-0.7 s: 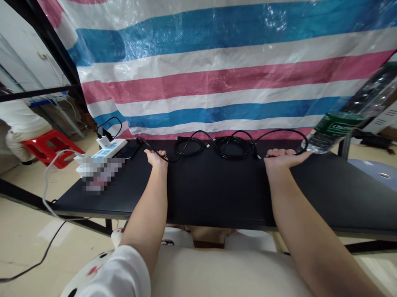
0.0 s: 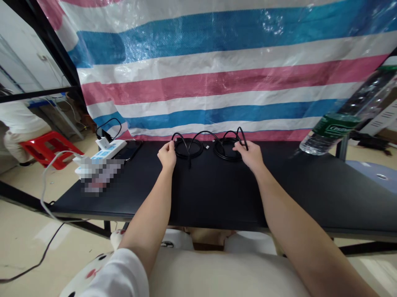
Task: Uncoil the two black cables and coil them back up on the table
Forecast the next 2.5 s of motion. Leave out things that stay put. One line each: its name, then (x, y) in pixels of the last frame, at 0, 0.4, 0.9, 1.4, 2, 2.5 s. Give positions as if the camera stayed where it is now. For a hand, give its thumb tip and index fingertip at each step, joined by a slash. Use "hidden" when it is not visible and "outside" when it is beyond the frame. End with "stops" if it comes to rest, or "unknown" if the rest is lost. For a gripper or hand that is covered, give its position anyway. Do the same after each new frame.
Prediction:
black cable: (211, 134) (214, 131) (216, 137) (217, 144) (221, 146) (208, 150)
left hand: (171, 141)/(174, 146) (172, 139)/(178, 145) (188, 144)/(187, 156) (195, 151)/(197, 161) (207, 148)/(203, 154) (192, 142)/(192, 148)
right hand: (234, 141)/(237, 146) (223, 146)/(239, 146) (234, 137)/(236, 150) (229, 141)/(228, 152) (231, 142)/(241, 152) (210, 147)/(215, 154)

